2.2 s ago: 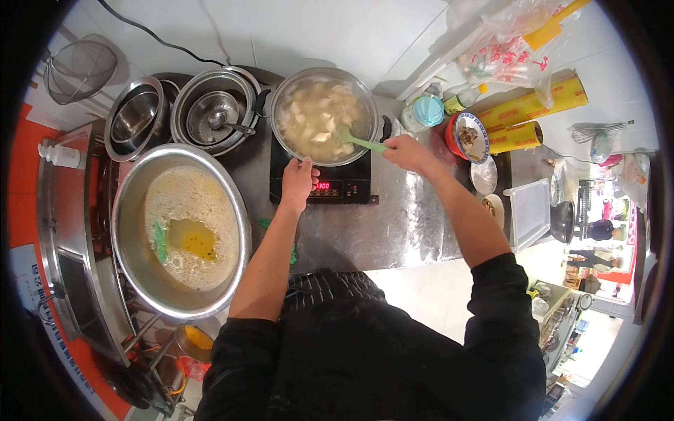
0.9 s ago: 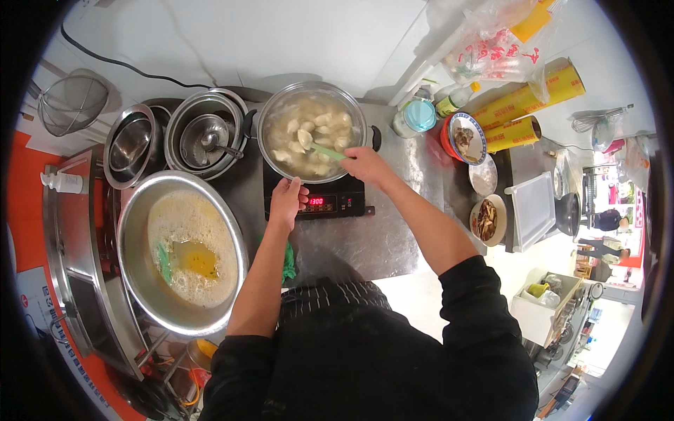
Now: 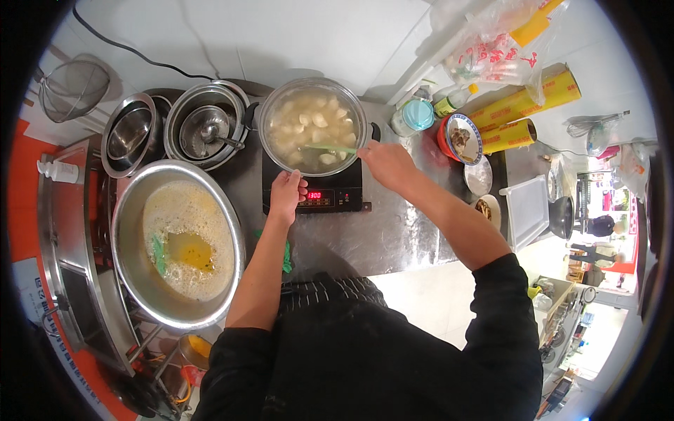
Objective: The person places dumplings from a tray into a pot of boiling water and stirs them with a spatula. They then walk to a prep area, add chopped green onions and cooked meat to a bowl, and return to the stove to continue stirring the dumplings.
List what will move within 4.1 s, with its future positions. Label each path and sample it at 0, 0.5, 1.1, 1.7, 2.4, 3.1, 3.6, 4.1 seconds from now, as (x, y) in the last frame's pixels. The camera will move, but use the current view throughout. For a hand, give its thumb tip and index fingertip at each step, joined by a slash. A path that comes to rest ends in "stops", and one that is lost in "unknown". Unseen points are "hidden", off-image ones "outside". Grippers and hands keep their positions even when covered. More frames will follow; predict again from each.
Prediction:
green plastic spatula: (333, 148) (361, 107) (337, 147) (339, 168) (341, 124) (344, 147) (341, 126) hidden
left hand: (296, 171)/(300, 178) (294, 171)/(298, 178) (294, 170)/(298, 179) (297, 171)/(300, 178) (296, 172)/(300, 180) (284, 171)/(293, 182) (345, 230)/(341, 241) (381, 321)/(376, 323)
right hand: (373, 159)/(366, 156) (390, 123)/(389, 121) (353, 160)/(360, 168) (384, 170)/(382, 169) (374, 139)/(372, 136) (350, 159)/(348, 163) (359, 348)/(358, 346) (338, 388)/(337, 385)

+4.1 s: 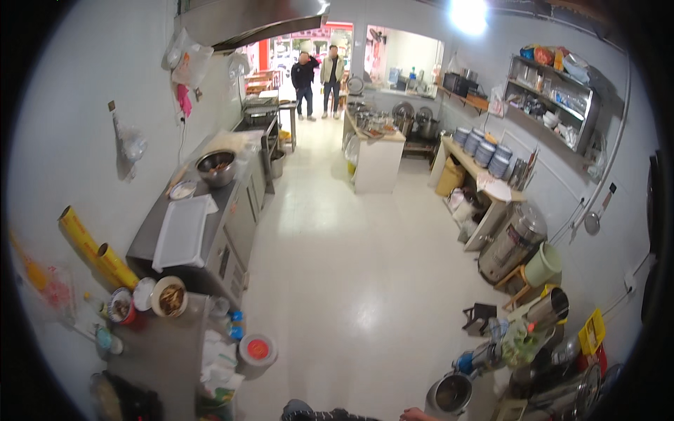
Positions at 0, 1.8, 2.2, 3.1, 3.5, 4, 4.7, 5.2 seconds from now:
left hand: (262, 400)/(264, 404) (462, 190)/(460, 193) (462, 247)/(462, 250) (449, 233)/(445, 232) (455, 215)/(452, 221) (458, 215)/(456, 221) (457, 209)/(454, 214) (461, 210)/(457, 216)
right hand: (403, 413)/(401, 413) (589, 221)/(594, 217) (569, 218)/(573, 218) (496, 204)/(497, 207) stops

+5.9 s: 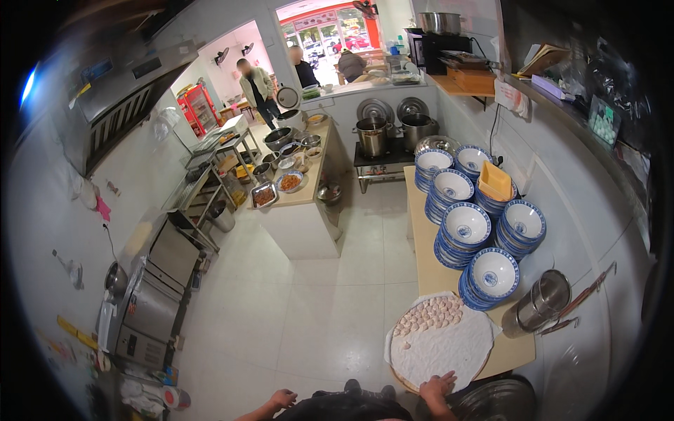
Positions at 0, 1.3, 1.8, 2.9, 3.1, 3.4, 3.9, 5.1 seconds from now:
left hand: (297, 394)/(294, 396) (299, 342)/(306, 307) (279, 344)/(281, 307) (213, 341)/(222, 302) (206, 341)/(215, 303) (204, 339)/(214, 301) (211, 338)/(220, 301) (161, 348)/(175, 348)
right hand: (426, 383)/(438, 378) (428, 383)/(441, 378) (429, 385)/(439, 380) (436, 383)/(444, 377) (437, 379)/(447, 374) (437, 377)/(448, 370) (429, 384)/(440, 377) (312, 259)/(320, 247)

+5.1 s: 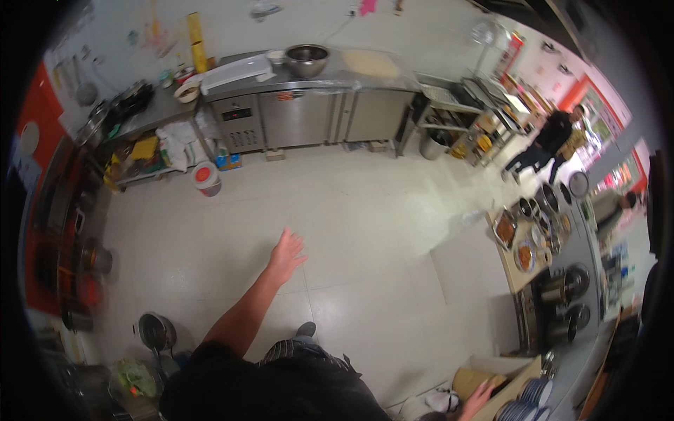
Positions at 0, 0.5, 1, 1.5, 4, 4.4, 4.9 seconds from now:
left hand: (288, 230)/(297, 235) (336, 204)/(351, 214) (353, 164)/(344, 176) (339, 129)/(336, 140) (127, 235)/(128, 235) (120, 238)/(120, 239) (108, 141)/(111, 144)
right hand: (487, 382)/(496, 378) (317, 245)/(323, 232) (345, 202)/(345, 192) (411, 191)/(418, 198) (173, 107)/(177, 106) (128, 107)/(132, 110) (137, 96)/(139, 99)

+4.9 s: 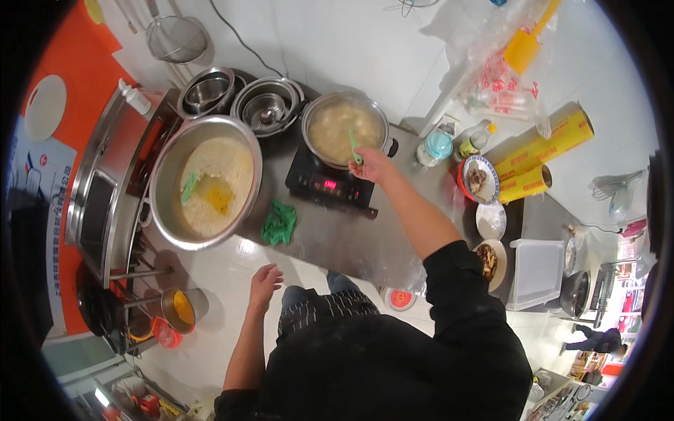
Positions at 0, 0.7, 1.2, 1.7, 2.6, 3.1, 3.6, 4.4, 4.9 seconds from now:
green plastic spatula: (354, 146) (374, 114) (348, 133) (373, 106) (375, 120) (389, 138) (355, 136) (367, 150) (387, 132)
left hand: (274, 269)/(276, 266) (320, 157)/(323, 165) (322, 158)/(325, 165) (323, 159)/(326, 167) (293, 171)/(295, 177) (282, 177)/(284, 182) (320, 159)/(324, 167) (331, 161)/(331, 167) (321, 155)/(322, 161)
right hand: (355, 147)/(355, 153) (404, 147)/(408, 149) (376, 163)/(380, 173) (404, 144)/(408, 144) (377, 148)/(380, 148) (391, 163)/(392, 164) (366, 161)/(370, 167) (377, 174)/(380, 180) (376, 158)/(379, 158)

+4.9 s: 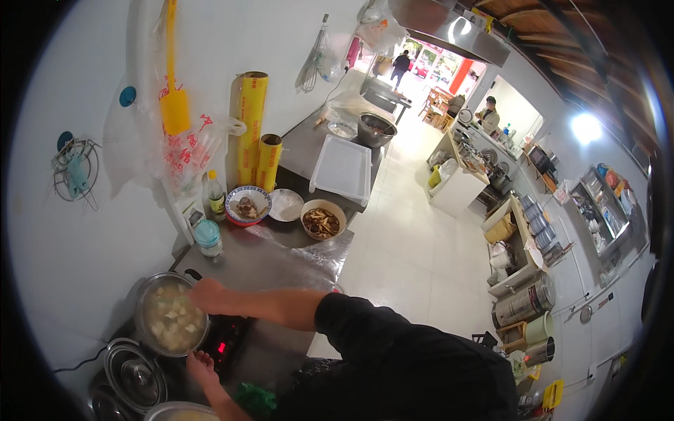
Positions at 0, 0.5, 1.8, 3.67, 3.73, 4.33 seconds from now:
green plastic spatula: (185, 290) (192, 297) (199, 301) (171, 281) (171, 278) (200, 308)
left hand: (188, 350)/(193, 350) (180, 353)/(182, 353) (186, 350)/(188, 351) (189, 349)/(194, 350) (189, 349)/(194, 350) (252, 351)/(232, 337)
right hand: (203, 304)/(203, 301) (215, 300)/(215, 300) (215, 297)/(218, 296) (195, 274)/(199, 267) (196, 273)/(201, 267) (217, 298)/(228, 297)

